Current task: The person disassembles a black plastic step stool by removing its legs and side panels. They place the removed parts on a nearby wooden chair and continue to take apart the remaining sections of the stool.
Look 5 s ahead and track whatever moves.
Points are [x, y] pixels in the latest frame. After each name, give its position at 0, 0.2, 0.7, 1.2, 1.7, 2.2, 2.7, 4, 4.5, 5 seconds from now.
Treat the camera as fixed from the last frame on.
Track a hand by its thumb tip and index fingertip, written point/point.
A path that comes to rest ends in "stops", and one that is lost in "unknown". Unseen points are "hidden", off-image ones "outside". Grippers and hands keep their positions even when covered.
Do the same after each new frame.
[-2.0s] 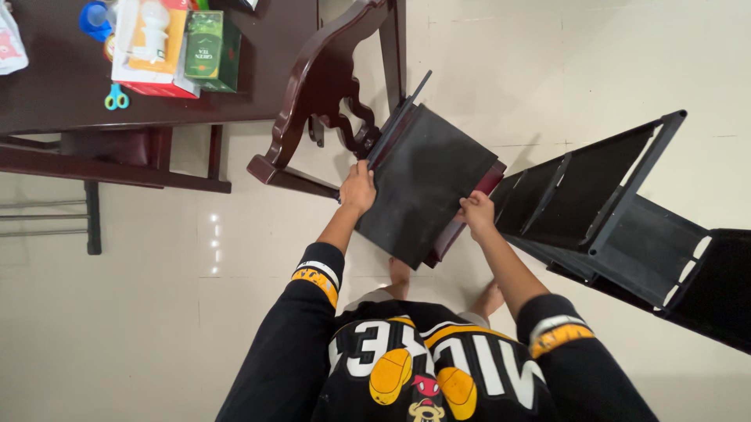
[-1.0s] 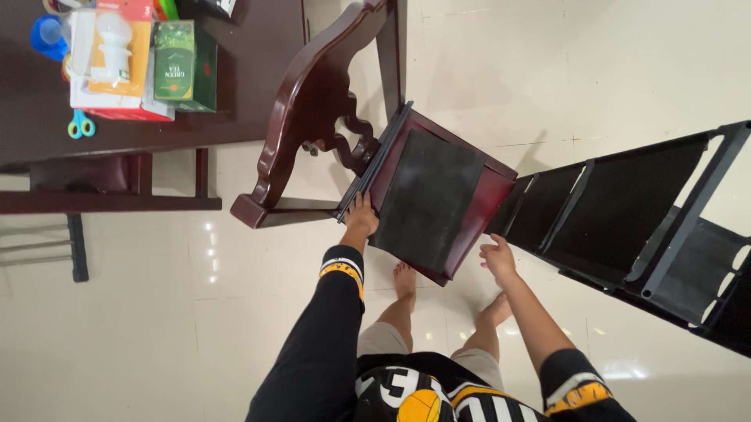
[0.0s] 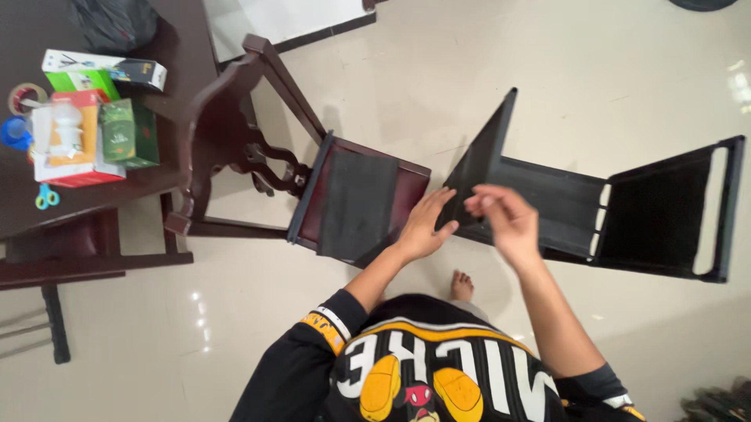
black shelf rack frame: [546, 211] [546, 211] [550, 214] [541, 223] [562, 212] [562, 205] [585, 200] [586, 213] [588, 213] [581, 208]
black plastic side bracket: [494, 150] [494, 150] [498, 152] [493, 147] [504, 164] [504, 144] [552, 177] [614, 254] [603, 138] [512, 122]
black plastic side bracket: [729, 209] [729, 209] [729, 209] [729, 209] [729, 209] [740, 172] outside stops
left hand: [454, 224]/[451, 191] [486, 229]/[477, 200] [478, 224]/[472, 218] [462, 210]/[456, 204] [488, 212]/[477, 175] [508, 190]/[492, 159] [571, 223]/[544, 186] [514, 197]/[525, 189] [514, 193]/[515, 185] [516, 193]/[521, 193]
right hand: [487, 198]/[478, 191] [522, 189]/[515, 182] [473, 213]/[492, 220] [483, 209]/[506, 212] [552, 209]/[540, 217] [688, 220]/[717, 198] [608, 179]/[612, 163] [523, 198]/[528, 191] [527, 179]/[545, 154] [521, 186]/[534, 182]

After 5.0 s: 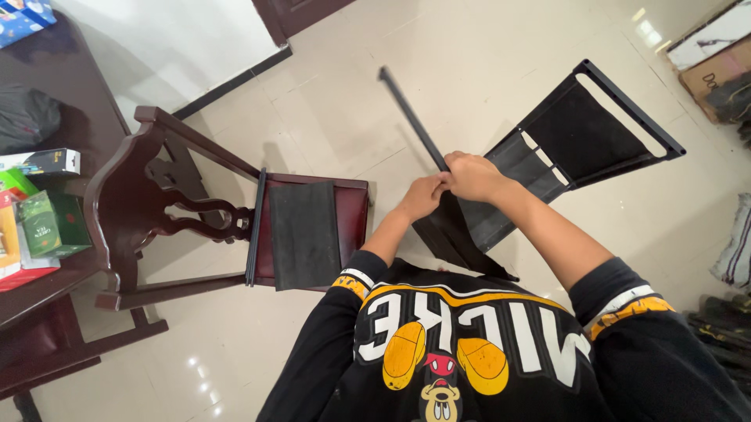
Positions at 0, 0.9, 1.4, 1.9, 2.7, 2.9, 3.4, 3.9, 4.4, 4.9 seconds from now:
black shelf rack frame: [514, 182] [516, 182] [503, 194] [499, 198] stops
black plastic side bracket: [414, 121] [451, 111] [419, 60] [462, 131] [456, 154] [458, 162] [426, 174] [344, 196] [283, 229] [260, 232]
left hand: [444, 185]/[449, 183] [440, 186]/[442, 183] [441, 179]/[439, 177] [451, 164]/[448, 136] [477, 173]/[488, 159] [478, 176]/[487, 164] [442, 192]/[441, 168] [357, 222]/[344, 207] [283, 255]/[278, 246] [259, 257]/[253, 248]
right hand: [442, 178]/[454, 171] [440, 167]/[451, 140] [457, 138]/[458, 111] [489, 204]/[486, 183] [522, 201]/[521, 194] [528, 189]/[520, 192] [485, 199]/[476, 189] [416, 220]/[411, 214] [334, 243]/[330, 239] [299, 261]/[296, 257]

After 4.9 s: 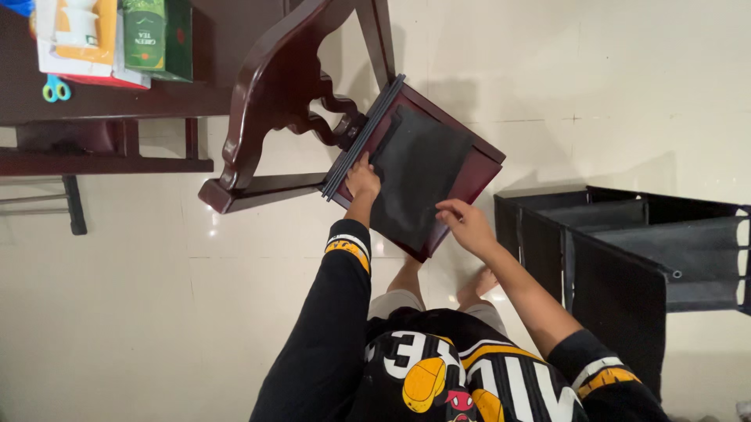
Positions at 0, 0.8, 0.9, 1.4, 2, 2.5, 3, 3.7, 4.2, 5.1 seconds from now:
black shelf rack frame: [657, 260] [657, 260] [657, 260] [657, 260] [711, 248] outside [731, 255] [714, 252] [704, 248] [693, 238]
left hand: [371, 167]/[366, 153] [435, 183]/[433, 152] [455, 196]/[456, 162] [636, 276]/[672, 246] [718, 210]/[737, 168] [709, 276]/[726, 272] [707, 236]/[742, 223] [682, 179]/[695, 147] [715, 355]/[743, 329] [712, 338]/[729, 321]
right hand: [445, 214]/[440, 206] [494, 201]/[488, 189] [514, 207]/[510, 194] [719, 314]/[736, 299] [702, 320]/[658, 296] outside outside outside outside/[748, 352] outside

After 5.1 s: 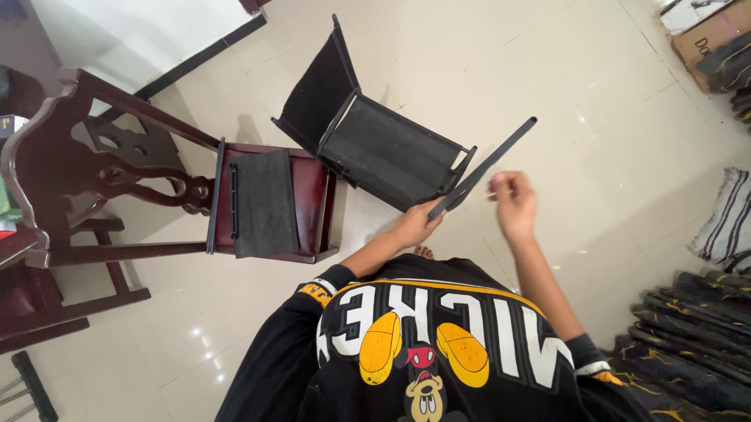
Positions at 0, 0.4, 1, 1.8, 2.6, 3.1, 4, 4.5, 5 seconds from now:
black shelf rack frame: [393, 152] [392, 156] [389, 151] [379, 147] [358, 145] [367, 145] [379, 151] stops
black plastic side bracket: [483, 168] [478, 163] [478, 146] [481, 127] [453, 145] [468, 125] [454, 95] [442, 157] [492, 148]
black fabric panel: [486, 102] [486, 102] [486, 102] [486, 102] [409, 177] [423, 188] [432, 194] [417, 203] [425, 203]
left hand: [445, 212]/[449, 194] [446, 209]/[445, 189] [438, 215]/[438, 217] [438, 203]/[441, 190] [414, 115]/[414, 106] [429, 146]/[426, 137] [434, 164]/[442, 155] [444, 159]/[449, 153] [450, 145]/[452, 135]
right hand: [499, 175]/[495, 180] [466, 172]/[506, 139] [424, 214]/[438, 204] [450, 177]/[462, 175] [483, 210]/[473, 195] [454, 153]/[462, 120] [454, 142]/[467, 117] [462, 153]/[452, 139] [485, 142]/[479, 123]

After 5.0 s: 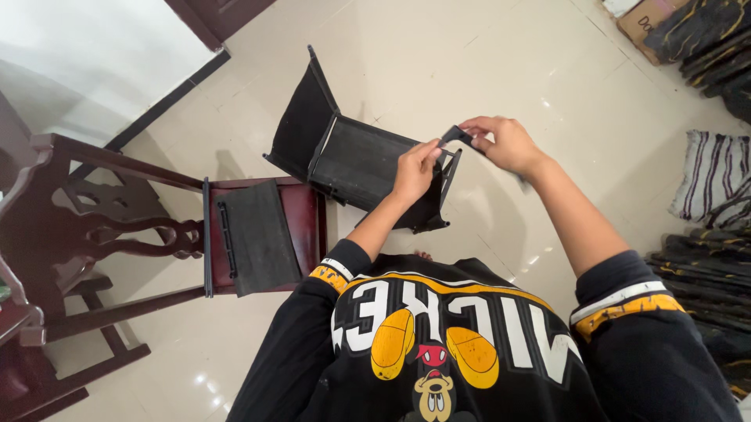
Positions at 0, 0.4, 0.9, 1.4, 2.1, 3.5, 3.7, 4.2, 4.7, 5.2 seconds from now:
black shelf rack frame: [366, 162] [368, 160] [365, 161] [365, 192] stops
black plastic side bracket: [481, 148] [452, 102] [478, 197] [510, 104] [445, 83] [222, 269] [206, 262] stops
thin black rod: hidden hidden [447, 164] [414, 134] [316, 122] [228, 249] [245, 238] [253, 251] [245, 244] [198, 245]
black fabric panel: [422, 209] [425, 207] [422, 208] [349, 261] stops
left hand: [439, 150]/[440, 139] [450, 161]/[452, 150] [443, 154]/[448, 164] [420, 131]/[424, 125] [254, 134]/[259, 116] [267, 265]/[268, 255] [251, 277]/[252, 269] [234, 278]/[227, 266] [248, 280]/[242, 269] [223, 277]/[224, 272]
right hand: [473, 142]/[464, 124] [472, 141]/[467, 119] [486, 144]/[473, 151] [493, 166]/[490, 152] [442, 138]/[438, 130] [282, 271]/[284, 277] [284, 264]/[285, 269] [286, 278]/[289, 281] [282, 272]/[285, 277] [263, 301]/[263, 286]

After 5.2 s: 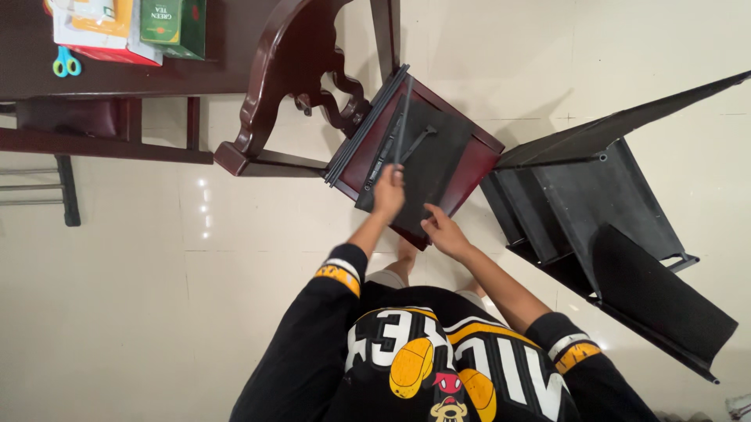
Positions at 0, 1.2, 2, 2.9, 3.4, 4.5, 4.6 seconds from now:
black shelf rack frame: [598, 211] [598, 211] [598, 211] [611, 176] [615, 183] [679, 222] [679, 222]
thin black rod: [402, 127] [425, 163] [414, 153] stops
black fabric panel: [659, 295] [659, 295] [659, 295] [703, 280] [703, 276] outside outside
left hand: [398, 172]/[399, 168] [398, 192]/[396, 171] [461, 213]/[465, 191] [629, 287]/[639, 272] [629, 295]/[627, 275] [709, 295]/[721, 282] [710, 276]/[724, 261]
right hand: [425, 224]/[427, 208] [463, 236]/[457, 231] [520, 233]/[517, 218] [684, 311]/[701, 301] [697, 312]/[706, 308] outside outside

